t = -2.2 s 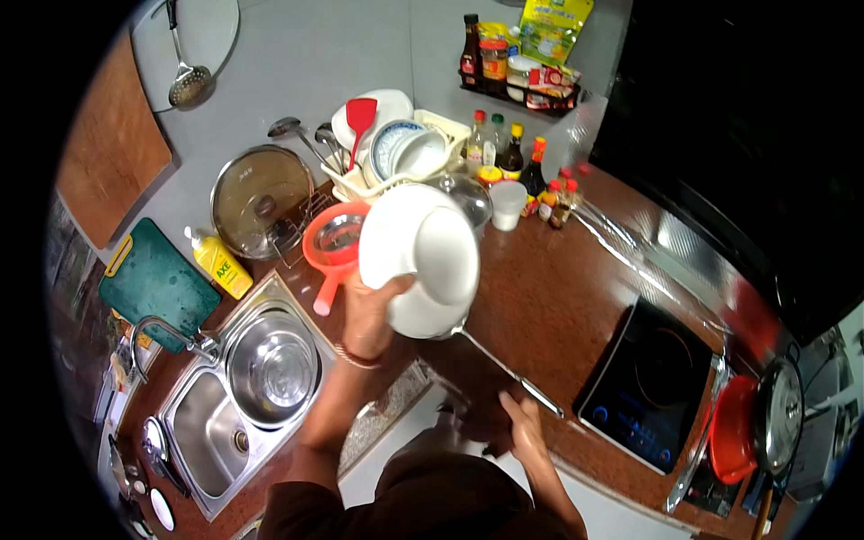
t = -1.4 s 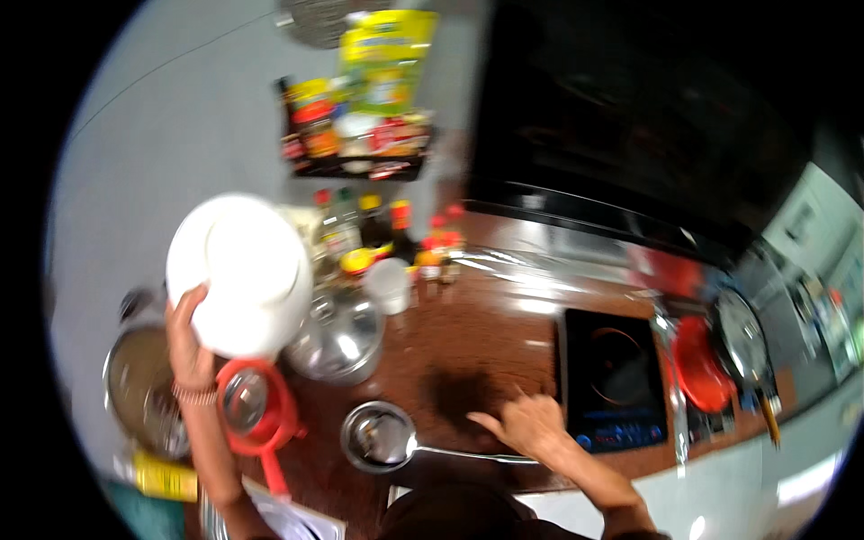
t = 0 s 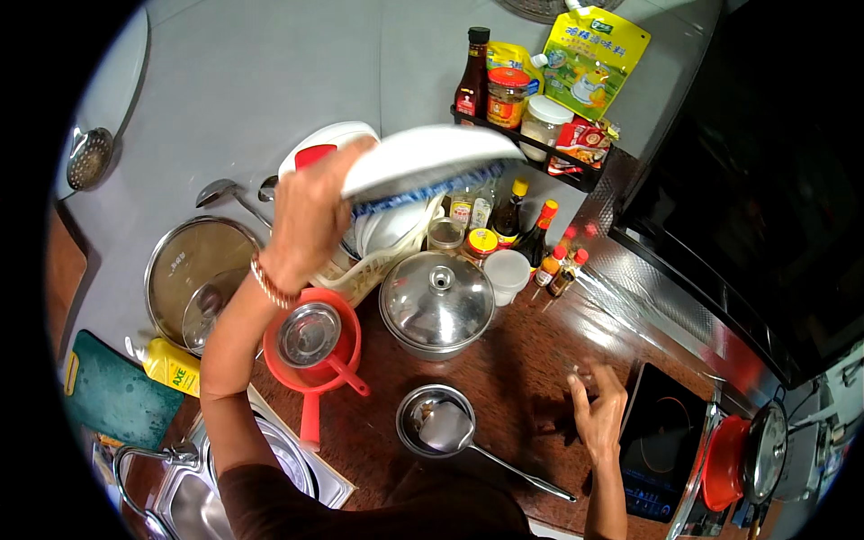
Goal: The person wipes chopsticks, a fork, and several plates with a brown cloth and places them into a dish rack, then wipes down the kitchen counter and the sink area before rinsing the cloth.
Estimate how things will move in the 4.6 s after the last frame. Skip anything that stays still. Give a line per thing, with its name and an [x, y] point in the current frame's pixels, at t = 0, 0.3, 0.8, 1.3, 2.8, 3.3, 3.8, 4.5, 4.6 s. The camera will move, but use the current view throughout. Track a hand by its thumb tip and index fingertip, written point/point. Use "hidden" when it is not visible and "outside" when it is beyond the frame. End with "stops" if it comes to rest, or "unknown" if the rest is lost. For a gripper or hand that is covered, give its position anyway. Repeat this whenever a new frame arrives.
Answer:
large white bowl with blue pattern: [429, 167] [381, 137] [377, 173] [377, 180] [385, 182] [384, 190] [373, 194] stops
brown cloth: [556, 412] [553, 447] [539, 462] [533, 464] [375, 254] [374, 260] [358, 267] [583, 458] [583, 483]
left hand: [343, 185]/[373, 145] [331, 146]/[341, 126] [341, 171]/[347, 158] [344, 170]/[350, 165] [369, 183]/[368, 183] [372, 182]/[358, 183] [354, 185]/[347, 187] [348, 205]/[327, 192] [341, 215]/[322, 203]
right hand: [573, 380]/[586, 362] [568, 412]/[575, 409] [553, 437]/[558, 440] [546, 443]/[549, 442] [372, 211]/[386, 217] [370, 218]/[384, 228] [352, 220]/[375, 230] [597, 420]/[590, 420] [593, 450]/[589, 453]

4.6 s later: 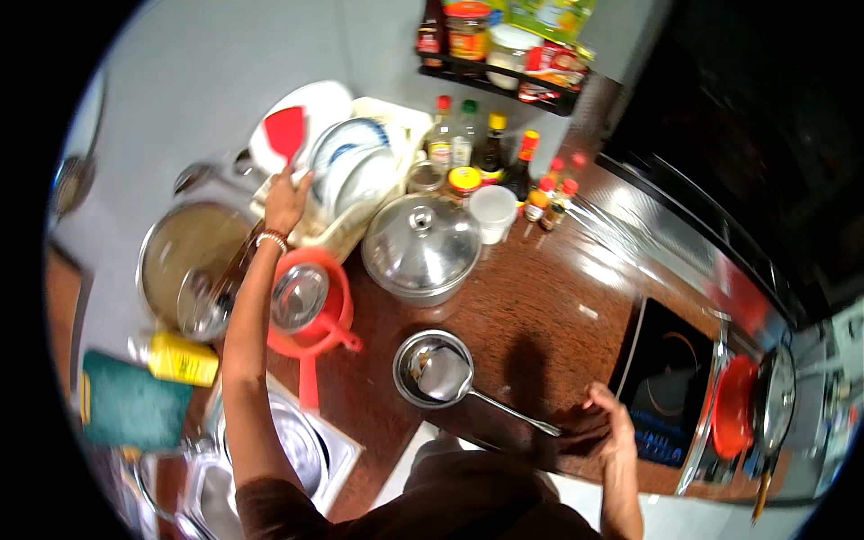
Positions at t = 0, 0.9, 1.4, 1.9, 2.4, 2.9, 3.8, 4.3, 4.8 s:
brown cloth: [583, 428] [470, 534] outside outside outside outside outside outside outside
left hand: [306, 178]/[288, 171] outside outside outside outside outside outside outside outside
right hand: [590, 391]/[586, 394] [463, 514]/[452, 528] outside outside outside outside outside/[225, 537] outside outside/[256, 536]

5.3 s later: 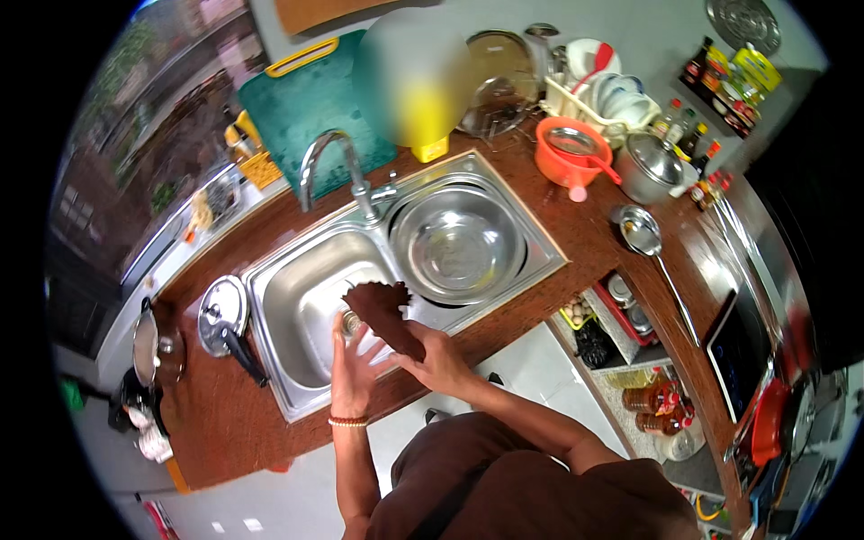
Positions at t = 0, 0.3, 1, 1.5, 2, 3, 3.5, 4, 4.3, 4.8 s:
small white plate: [378, 324] [375, 342] [338, 353] [347, 372] [348, 367] [515, 249] [613, 87] [604, 97] [597, 101] [597, 103]
brown cloth: [383, 313] [377, 345] [380, 378] [409, 371] [385, 321] [519, 284] [572, 267] stops
left hand: [341, 333]/[364, 315] [318, 345]/[375, 316] [287, 369]/[340, 329] [298, 370]/[335, 342] [299, 374]/[327, 349] [437, 260]/[473, 244] [534, 174]/[554, 183] [464, 265]/[477, 262] [475, 260]/[484, 261] [475, 265]/[482, 266]
right hand: [395, 361]/[396, 332] [379, 397]/[370, 365] [390, 398]/[377, 393] [373, 384]/[363, 366] [379, 355]/[377, 334] [569, 282]/[553, 241] [624, 112]/[622, 104] [609, 98]/[608, 95] [602, 101]/[600, 99] [602, 99]/[601, 96]

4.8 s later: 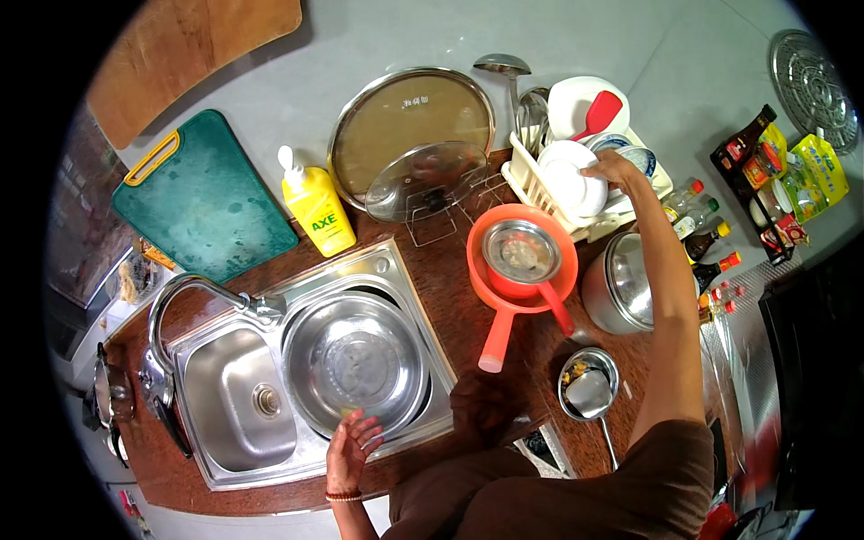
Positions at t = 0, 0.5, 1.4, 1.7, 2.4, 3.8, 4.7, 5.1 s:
small white plate: [572, 178] [582, 168] [591, 169] [582, 168] hidden hidden hidden hidden
brown cloth: [486, 405] [486, 405] [486, 405] [486, 405] [486, 405] [319, 492] [167, 393] [198, 474]
left hand: [340, 426]/[359, 414] [340, 425]/[360, 415] [347, 419]/[364, 411] [348, 421]/[365, 413] [382, 415]/[396, 409] outside outside/[229, 536] [206, 529]/[207, 524]
right hand: [580, 173]/[583, 164] [590, 161]/[590, 153] [607, 148]/[610, 147] [590, 152]/[597, 153] [575, 185]/[583, 184] outside/[248, 517] [146, 431]/[139, 410] [184, 506]/[171, 497]

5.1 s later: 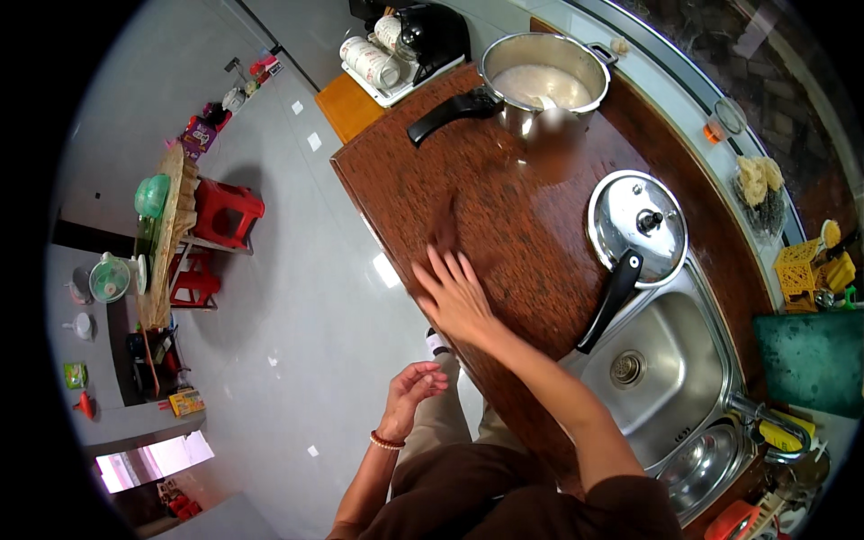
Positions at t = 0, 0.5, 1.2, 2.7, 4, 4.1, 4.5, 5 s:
brown cloth: [447, 243] [447, 220] [570, 224] [642, 268] [536, 432] [558, 459] [619, 518] [579, 230]
steel pressure cooker lid with black handle: [637, 228] [637, 228] [637, 228] [640, 186] [514, 247] [499, 251] [464, 240] [456, 239]
left hand: [430, 376]/[437, 369] [381, 277]/[387, 274] [433, 234]/[448, 230] [494, 241]/[495, 225] [397, 296]/[398, 286] [390, 297]/[392, 286] [372, 298]/[369, 291] [376, 306]/[367, 301]
right hand: [424, 298]/[420, 264] [391, 240]/[387, 205] [521, 222]/[549, 202] [639, 275]/[658, 273] [520, 460]/[533, 434] [538, 481]/[559, 460] [611, 519]/[629, 516] [575, 244]/[584, 227]

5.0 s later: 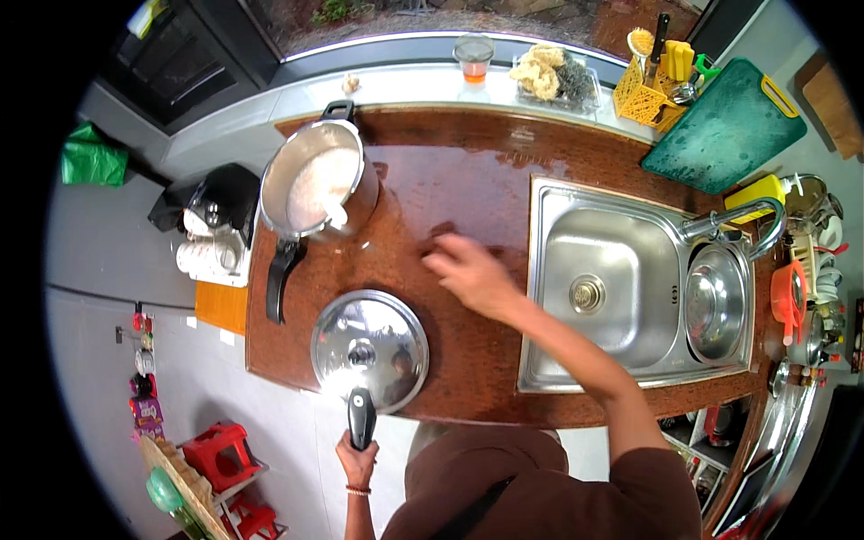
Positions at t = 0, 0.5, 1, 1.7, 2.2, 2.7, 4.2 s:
brown cloth: [448, 246] [488, 166] [641, 186] [695, 209] [682, 207] [499, 194] [688, 377]
steel pressure cooker lid with black handle: [370, 351] [375, 335] [371, 327] [386, 319] [375, 325] [383, 326] [383, 326]
left hand: [372, 442]/[363, 444] [375, 435]/[366, 432] [372, 422]/[357, 420] [381, 410]/[345, 396] [370, 416]/[350, 410] [353, 427]/[323, 419] [427, 382]/[418, 362]
right hand: [443, 278]/[437, 259] [494, 178]/[489, 156] [631, 190]/[637, 175] [690, 200]/[696, 205] [664, 195]/[674, 188] [475, 221]/[461, 212] [694, 392]/[692, 380]

